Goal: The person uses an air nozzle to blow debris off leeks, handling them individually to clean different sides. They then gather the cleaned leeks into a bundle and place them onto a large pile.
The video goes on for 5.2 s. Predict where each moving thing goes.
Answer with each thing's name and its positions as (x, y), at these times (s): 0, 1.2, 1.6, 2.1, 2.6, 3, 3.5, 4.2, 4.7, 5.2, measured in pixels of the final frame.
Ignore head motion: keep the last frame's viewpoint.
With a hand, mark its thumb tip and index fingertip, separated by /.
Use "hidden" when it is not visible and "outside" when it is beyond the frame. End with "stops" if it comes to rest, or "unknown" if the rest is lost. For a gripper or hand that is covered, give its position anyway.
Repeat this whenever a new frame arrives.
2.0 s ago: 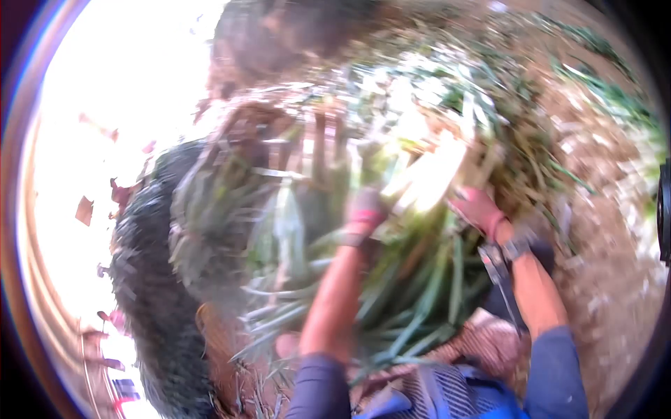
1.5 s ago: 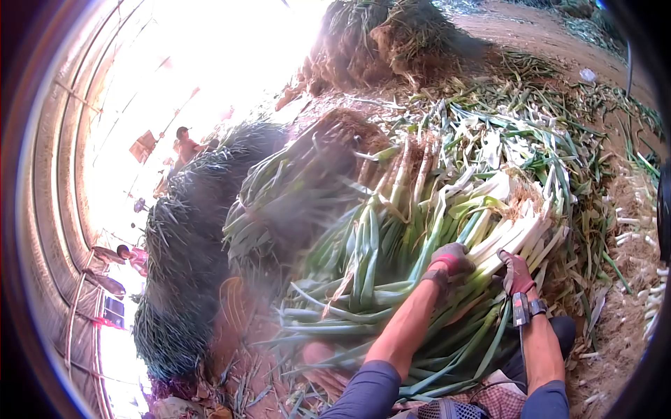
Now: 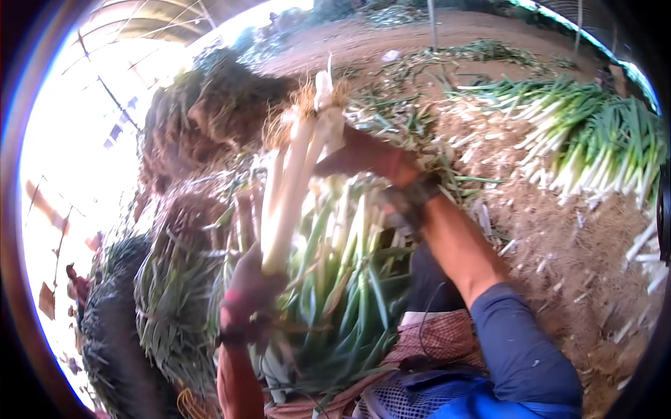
bunch of leeks: (273, 262) (220, 252) (258, 254) (321, 280) (267, 181) (232, 109) (261, 201) (299, 133) (392, 135) (401, 152)
left hand: (285, 273)/(280, 246) (225, 254)/(227, 237) (272, 266)/(267, 242) (327, 305)/(324, 282) (252, 303)/(222, 276) (226, 307)/(219, 294) (260, 233)/(253, 224) (203, 353)/(202, 354) (220, 358)/(220, 356) unknown
right hand: (312, 173)/(306, 127) (506, 258)/(512, 251) (338, 134)/(330, 100) (342, 245)/(339, 238) (314, 62)/(293, 68) (346, 2)/outside (324, 78)/(281, 77) outside (475, 89)/(465, 79) unknown

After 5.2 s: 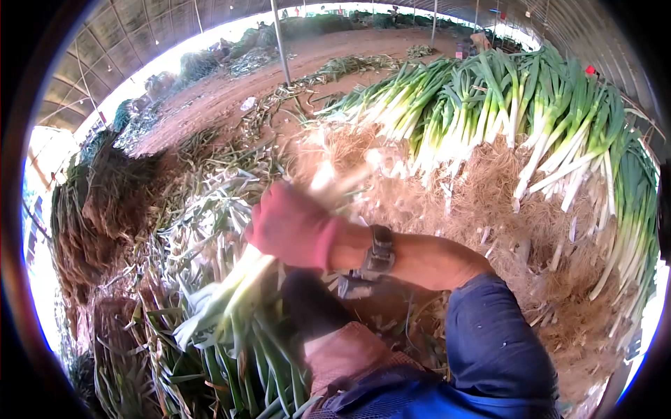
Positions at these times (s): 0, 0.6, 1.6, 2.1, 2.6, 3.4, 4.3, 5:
bunch of leeks: (199, 220) (217, 229) (225, 343) (226, 360) (210, 237) hidden hidden hidden

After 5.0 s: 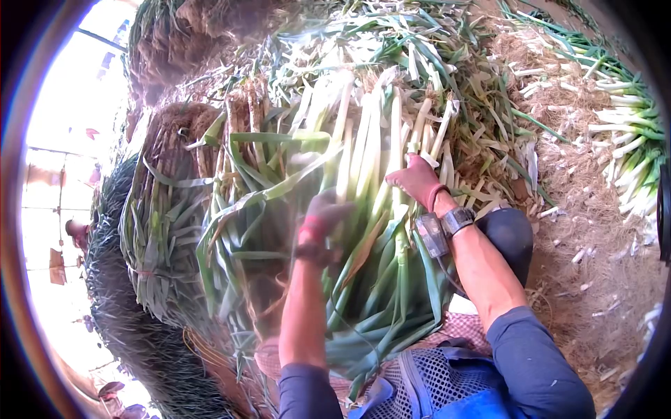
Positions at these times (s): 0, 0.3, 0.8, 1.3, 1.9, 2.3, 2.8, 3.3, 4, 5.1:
bunch of leeks: (362, 194) (364, 194) (354, 192) (350, 194) (311, 251) (333, 290) (361, 265) (385, 270) (359, 394) outside
left hand: (356, 202)/(353, 193) (369, 198)/(362, 190) (352, 196)/(345, 190) (355, 199)/(347, 193) (334, 251)/(314, 206) (345, 285)/(343, 254) (368, 207)/(326, 177) (407, 288)/(377, 176) (286, 244)/(260, 150) (363, 381)/(161, 391)
right hand: (388, 174)/(406, 155) (388, 175)/(405, 156) (378, 167)/(388, 157) (365, 168)/(363, 159) (352, 160)/(336, 157) (368, 162)/(332, 151) (393, 176)/(373, 183) (393, 208)/(390, 191) (358, 292)/(354, 250) unknown

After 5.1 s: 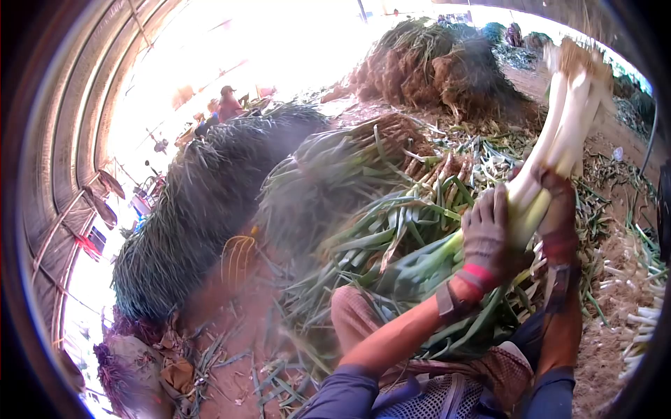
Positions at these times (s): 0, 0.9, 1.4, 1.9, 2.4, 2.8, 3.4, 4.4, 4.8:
bunch of leeks: (519, 215) (428, 165) (415, 270) (396, 289) (409, 281) (394, 287) (389, 285) (406, 292) (419, 288)
loose leek leaves: hidden hidden (475, 239) (514, 164) (463, 210) (523, 173) (519, 186) (550, 167) hidden
left hand: (525, 247)/(495, 179) (427, 181)/(426, 104) (426, 295)/(409, 243) (404, 307)/(398, 270) (411, 299)/(400, 261) (408, 303)/(394, 265) (400, 300)/(391, 265) (403, 302)/(401, 272) (412, 306)/(411, 277)
right hand: (538, 167)/(527, 158) (528, 121)/(500, 96) (422, 245)/(417, 237) (515, 160)/(506, 158) (467, 222)/(474, 226) (521, 181)/(520, 187) (504, 198)/(506, 199) (551, 170)/(563, 148) (453, 281)/(449, 243)

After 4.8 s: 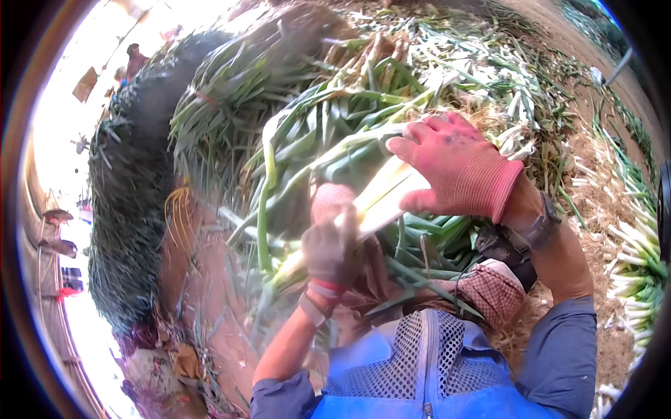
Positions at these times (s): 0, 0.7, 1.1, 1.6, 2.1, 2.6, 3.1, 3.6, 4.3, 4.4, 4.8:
bunch of leeks: (362, 215) (331, 240) (322, 241) (326, 241) (326, 243) (320, 248) (314, 251) (316, 249) (201, 271) (184, 273) (381, 227)
left hand: (359, 234)/(348, 199) (359, 245)/(346, 206) (289, 281)/(273, 271) (285, 274)/(280, 270) (210, 300)/(201, 294) (213, 270)/(212, 268) (234, 293)/(231, 287) (379, 240)/(404, 229) (217, 278)/(243, 214) (202, 268)/(235, 208) unknown
right hand: (410, 203)/(393, 145) (410, 221)/(402, 193) (410, 225)/(403, 197) (411, 226)/(407, 198) (411, 226)/(406, 197) (415, 230)/(409, 199) (412, 231)/(409, 202) (409, 237)/(404, 204) (280, 246)/(263, 210) (265, 229)/(247, 198) (382, 229)/(385, 213)

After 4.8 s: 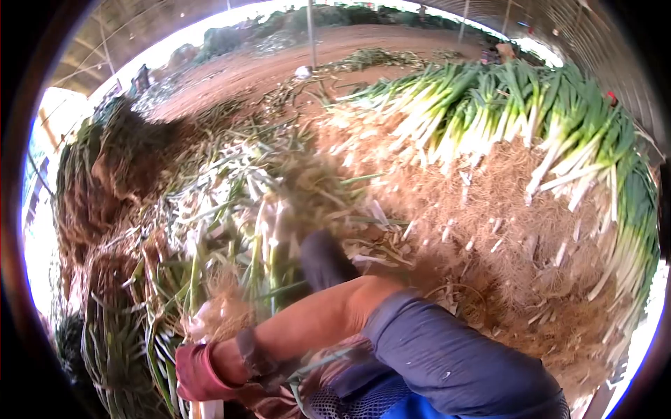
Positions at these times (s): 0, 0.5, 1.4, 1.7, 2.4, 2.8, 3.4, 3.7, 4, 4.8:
bunch of leeks: (210, 388) (221, 367) (364, 35) (443, 74) hidden hidden hidden hidden hidden hidden
small bunch of leeks: (262, 262) (262, 262) (262, 262) (262, 262) (262, 262) (262, 262) (265, 264) (253, 269) (251, 273) (239, 279)
right hand: (212, 387)/(202, 380) (216, 369)/(215, 362) (382, 79)/(392, 65) (422, 89)/(425, 93) (294, 202)/(296, 210) (283, 236)/(286, 243) (261, 254)/(262, 258) (248, 253)/(251, 256) (238, 246)/(239, 251) (241, 254)/(237, 259)

